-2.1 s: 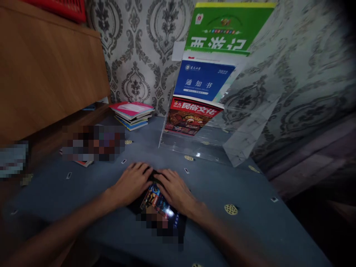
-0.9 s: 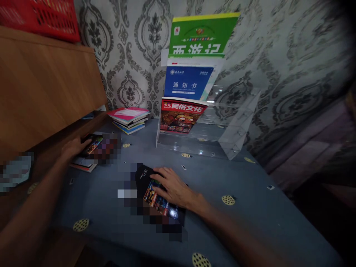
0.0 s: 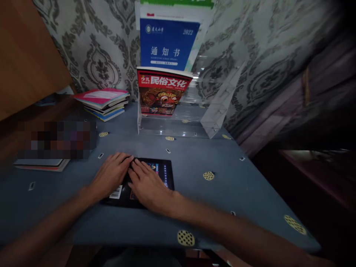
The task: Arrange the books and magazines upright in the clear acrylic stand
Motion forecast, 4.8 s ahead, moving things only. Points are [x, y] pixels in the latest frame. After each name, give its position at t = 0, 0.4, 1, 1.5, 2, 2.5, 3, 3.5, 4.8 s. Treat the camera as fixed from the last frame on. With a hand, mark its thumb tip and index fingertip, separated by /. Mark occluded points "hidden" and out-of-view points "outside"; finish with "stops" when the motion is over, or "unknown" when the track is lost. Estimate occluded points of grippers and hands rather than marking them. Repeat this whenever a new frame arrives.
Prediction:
left hand: [127, 165]/[134, 159] [128, 165]/[135, 159] [123, 167]/[129, 160] [116, 169]/[120, 159] [134, 178]/[139, 169] [112, 185]/[116, 171] [131, 197]/[139, 185] [123, 206]/[127, 185] [113, 204]/[137, 196]
right hand: [129, 181]/[129, 168] [157, 179]/[155, 167] [163, 177]/[158, 168] [136, 202]/[132, 183] [162, 200]/[157, 183] [158, 207]/[159, 183] [144, 207]/[139, 183] [161, 209]/[156, 190] [162, 205]/[153, 196]

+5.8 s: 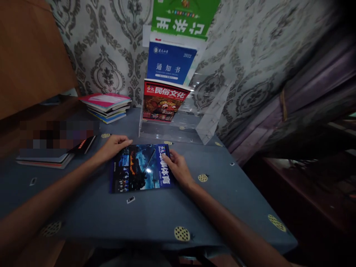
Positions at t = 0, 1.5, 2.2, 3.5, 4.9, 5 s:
dark blue book with a tank on its cover: [142, 168] [144, 172] [151, 185] stops
left hand: [134, 141]/[127, 148] [140, 165]/[145, 158] [128, 189]/[124, 191] [141, 169]/[147, 164] [143, 165]/[145, 156] [147, 164]/[148, 155]
right hand: [160, 155]/[159, 155] [166, 157]/[159, 152] [172, 153]/[166, 151] [167, 175]/[159, 170] [173, 160]/[165, 153] [175, 158]/[167, 152]

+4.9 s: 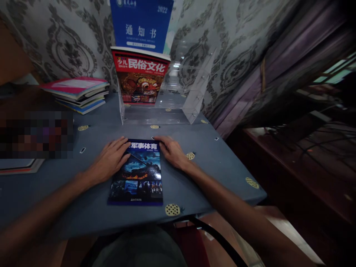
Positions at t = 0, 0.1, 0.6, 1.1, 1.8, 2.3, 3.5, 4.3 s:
dark blue book with a tank on its cover: [138, 170] [138, 171] [140, 168] [140, 168] [136, 163] [134, 163] [135, 165] [136, 165]
left hand: [130, 154]/[131, 144] [134, 152]/[135, 143] [152, 151]/[160, 146] [160, 210]/[169, 192] [146, 150]/[148, 148] [152, 141]/[143, 140] [126, 145]/[123, 139] [128, 145]/[126, 139]
right hand: [160, 143]/[152, 138] [162, 142]/[154, 136] [164, 141]/[156, 134] [163, 143]/[155, 136] [162, 152]/[159, 147] [159, 149]/[154, 141] [154, 158]/[151, 150] [136, 143]/[136, 133]

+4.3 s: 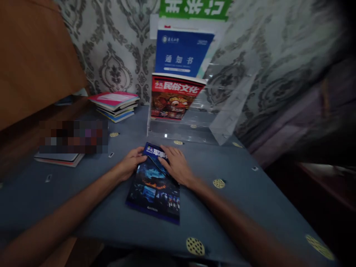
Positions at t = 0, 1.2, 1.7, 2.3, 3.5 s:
dark blue book with a tank on its cover: [156, 181] [157, 178] [154, 168] [154, 159] [165, 160]
left hand: [152, 159]/[150, 152] [145, 148]/[145, 148] [139, 143]/[139, 143] [142, 142]/[147, 146] [146, 150]/[149, 151]
right hand: [159, 157]/[159, 147] [170, 151]/[177, 146] [153, 165]/[156, 161] [153, 164]/[156, 161] [161, 164]/[164, 160]

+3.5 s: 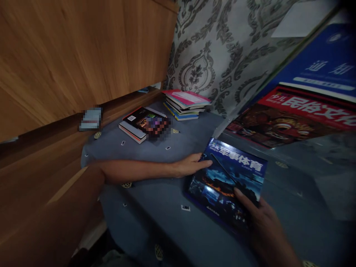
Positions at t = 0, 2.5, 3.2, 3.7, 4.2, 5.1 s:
dark blue book with a tank on its cover: [228, 184] [210, 184] [205, 182] [213, 184] [233, 176] [215, 195]
left hand: [217, 163]/[214, 165] [187, 148]/[188, 150] [206, 151]/[203, 144] [222, 158]/[217, 154] [244, 134]/[234, 140] [223, 174]/[224, 164]

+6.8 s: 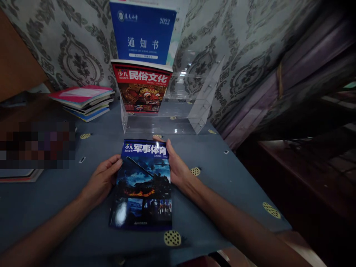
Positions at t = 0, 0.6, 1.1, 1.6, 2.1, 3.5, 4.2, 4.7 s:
dark blue book with a tank on its cover: [143, 181] [133, 168] [135, 151] [138, 149] [138, 129] [149, 64] [143, 86] [143, 87]
left hand: [128, 161]/[128, 158] [118, 153]/[117, 152] [119, 153]/[124, 147] [123, 159]/[126, 146] [128, 133]/[130, 129] [129, 79]/[127, 81] [123, 82]/[122, 79] [121, 85]/[123, 81]
right hand: [163, 136]/[151, 140] [148, 198]/[128, 188] [143, 178]/[132, 167] [151, 156]/[144, 148] [152, 133]/[151, 128] [162, 79]/[161, 78] [159, 93]/[163, 89] [160, 96]/[160, 92]

